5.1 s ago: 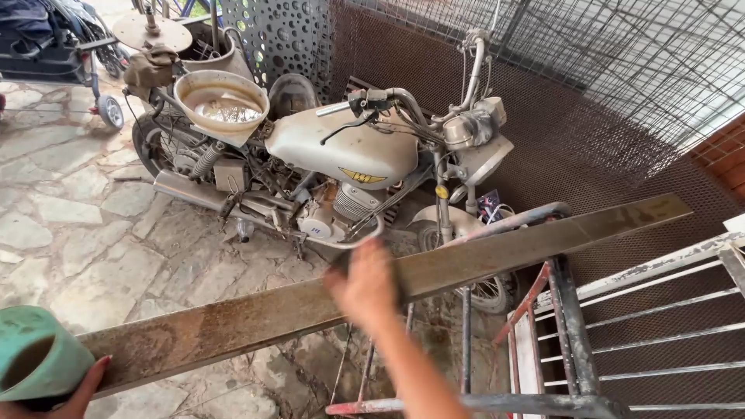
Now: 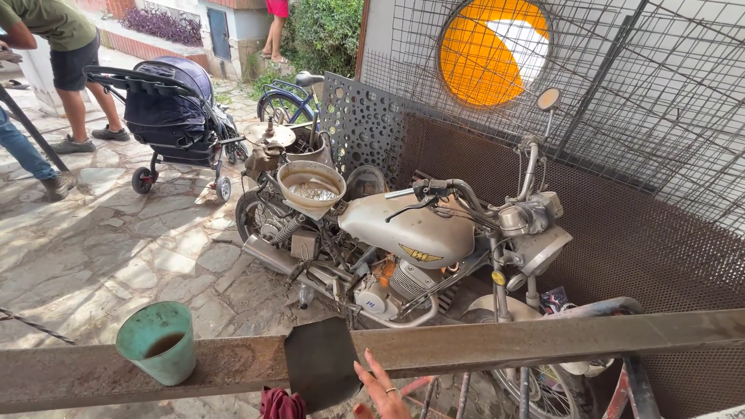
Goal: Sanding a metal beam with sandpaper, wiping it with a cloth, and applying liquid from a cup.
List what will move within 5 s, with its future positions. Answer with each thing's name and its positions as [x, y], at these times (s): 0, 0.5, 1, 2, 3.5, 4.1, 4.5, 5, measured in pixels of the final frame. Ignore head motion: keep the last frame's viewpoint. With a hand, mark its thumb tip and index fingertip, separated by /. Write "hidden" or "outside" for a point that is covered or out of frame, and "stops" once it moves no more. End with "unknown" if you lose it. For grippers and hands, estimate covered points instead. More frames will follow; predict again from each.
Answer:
maroon cloth: hidden hidden [285, 404] [289, 408] [296, 409] [371, 400] [419, 418] [559, 411]
right hand: [355, 399]/[355, 363] [362, 397]/[363, 361] [359, 394]/[361, 359] [362, 394]/[365, 356] [370, 399]/[366, 358] [407, 385]/[400, 359] [443, 411]/[438, 397] [590, 392]/[584, 376]

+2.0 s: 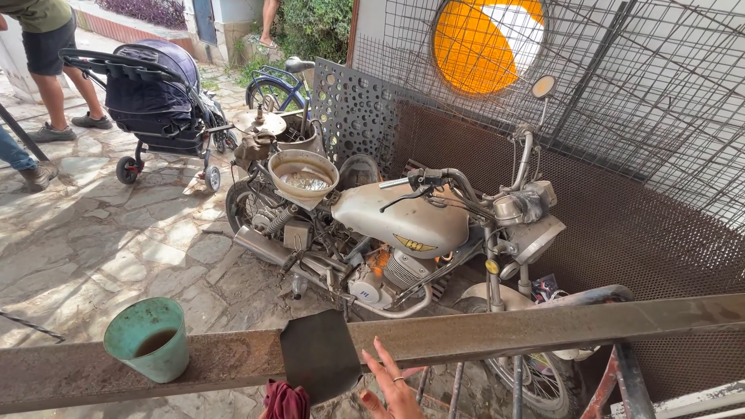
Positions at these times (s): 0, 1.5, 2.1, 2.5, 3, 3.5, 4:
maroon cloth: [285, 400] [293, 401] [369, 394] [417, 411] [555, 400] [558, 321] [476, 327]
left hand: [301, 383]/[293, 386] [280, 399]/[295, 387] outside/[362, 388] outside/[417, 400] outside/[443, 400] outside/[390, 418] [334, 394]/[338, 363]
right hand: [360, 388]/[362, 349] [369, 394]/[364, 352] [406, 379]/[398, 352] [441, 402]/[436, 388] [586, 381]/[580, 365] [557, 305]/[575, 294] [465, 322]/[482, 300]

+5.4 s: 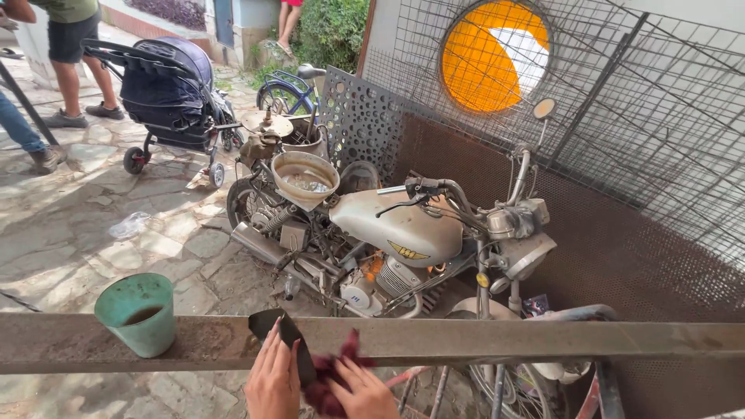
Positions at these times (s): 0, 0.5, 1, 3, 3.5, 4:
black sandpaper sheet: [281, 340] [312, 330] [319, 338] [314, 295] [159, 254] [135, 300]
maroon cloth: [334, 375] [400, 393] [461, 411] outside hidden hidden
left hand: [296, 343]/[291, 330] [319, 365]/[335, 339] outside/[395, 386] outside unknown

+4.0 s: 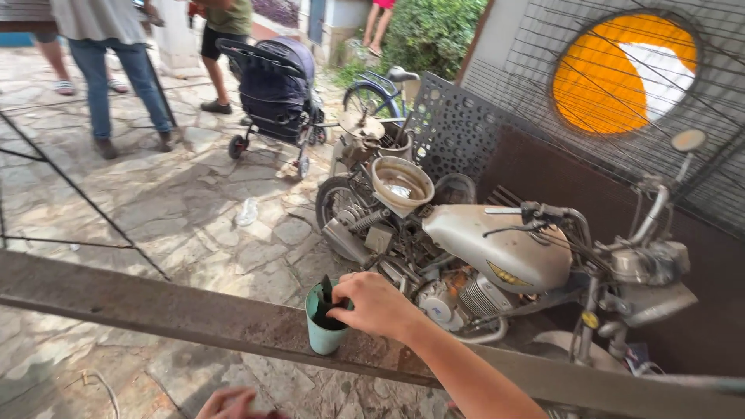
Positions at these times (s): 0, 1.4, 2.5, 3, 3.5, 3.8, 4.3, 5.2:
black sandpaper sheet: [327, 305] [357, 270] [505, 395] [476, 381] [517, 377] [459, 377] [469, 372] [465, 371]
right hand: [329, 314]/[340, 311] [393, 259]/[392, 258] [461, 372]/[491, 347] [435, 349]/[460, 326] [483, 344]/[515, 330] [433, 348]/[463, 321] [439, 338]/[470, 318] [429, 335]/[464, 317]

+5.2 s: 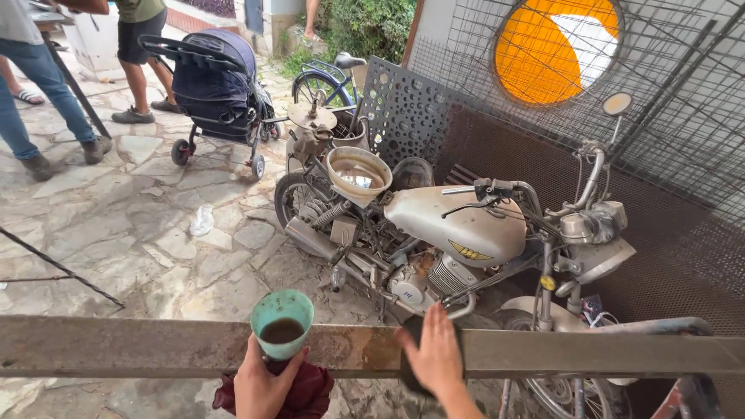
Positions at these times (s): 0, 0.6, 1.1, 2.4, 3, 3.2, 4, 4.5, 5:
black sandpaper sheet: [431, 355] [396, 338] [395, 354] [403, 356] [398, 338] [421, 352] [412, 350] [398, 339] [374, 349]
right hand: [391, 326]/[425, 302] [361, 319]/[400, 294] [359, 334]/[395, 302] [366, 336]/[400, 304] [363, 322]/[396, 295] [379, 334]/[411, 303] [369, 333]/[402, 303] [358, 324]/[393, 298] [335, 336]/[372, 302]

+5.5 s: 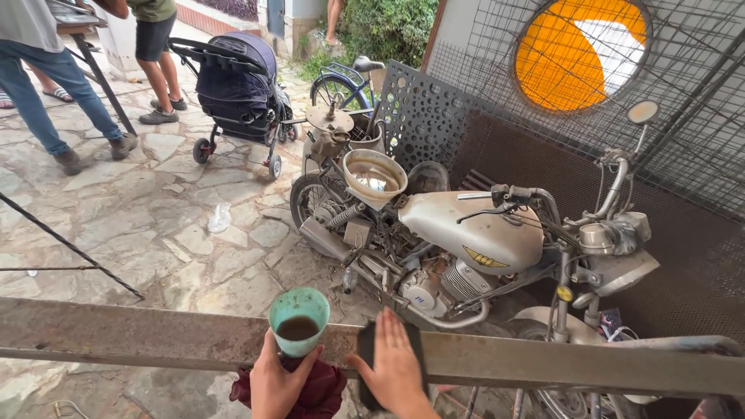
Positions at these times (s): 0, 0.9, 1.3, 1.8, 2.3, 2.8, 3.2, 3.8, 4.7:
black sandpaper sheet: [391, 362] [407, 357] [410, 357] [399, 348] [405, 336] [412, 355] [439, 358] [476, 372] [476, 359]
right hand: [349, 351]/[386, 310] [362, 345]/[394, 310] [363, 345]/[398, 310] [357, 330]/[401, 302] [372, 325]/[410, 299] [401, 350]/[423, 318] [408, 350]/[445, 321] [435, 359]/[474, 331] [433, 335]/[468, 315]

